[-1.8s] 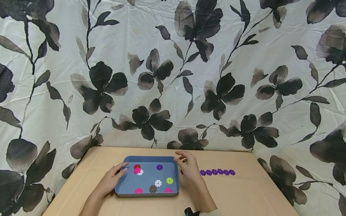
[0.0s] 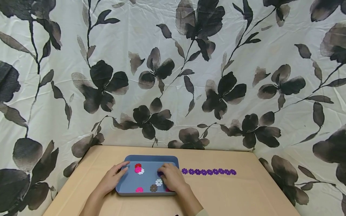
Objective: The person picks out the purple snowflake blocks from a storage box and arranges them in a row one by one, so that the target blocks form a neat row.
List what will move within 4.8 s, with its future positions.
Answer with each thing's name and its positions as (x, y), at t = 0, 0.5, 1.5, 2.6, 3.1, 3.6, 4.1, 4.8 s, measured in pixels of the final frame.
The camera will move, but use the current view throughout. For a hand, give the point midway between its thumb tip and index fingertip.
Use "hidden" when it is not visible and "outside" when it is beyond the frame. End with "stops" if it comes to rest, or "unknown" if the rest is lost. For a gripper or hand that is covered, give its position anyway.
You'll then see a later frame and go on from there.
purple snowflake block: (160, 173) (162, 174) (178, 157) (218, 155) (227, 158) (239, 165) (239, 170) (238, 171)
right hand: (158, 175) (159, 175) (178, 159) (218, 155) (229, 159) (241, 167) (241, 171) (241, 172)

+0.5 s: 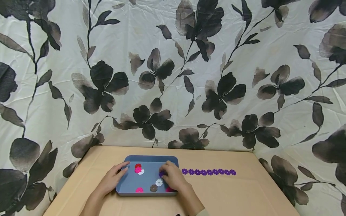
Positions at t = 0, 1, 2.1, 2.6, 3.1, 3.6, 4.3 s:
purple snowflake block: (162, 174) (178, 157) (218, 155) (227, 158) (239, 166) (239, 170) (238, 171)
right hand: (159, 175) (177, 159) (218, 155) (229, 159) (241, 168) (241, 171) (241, 172)

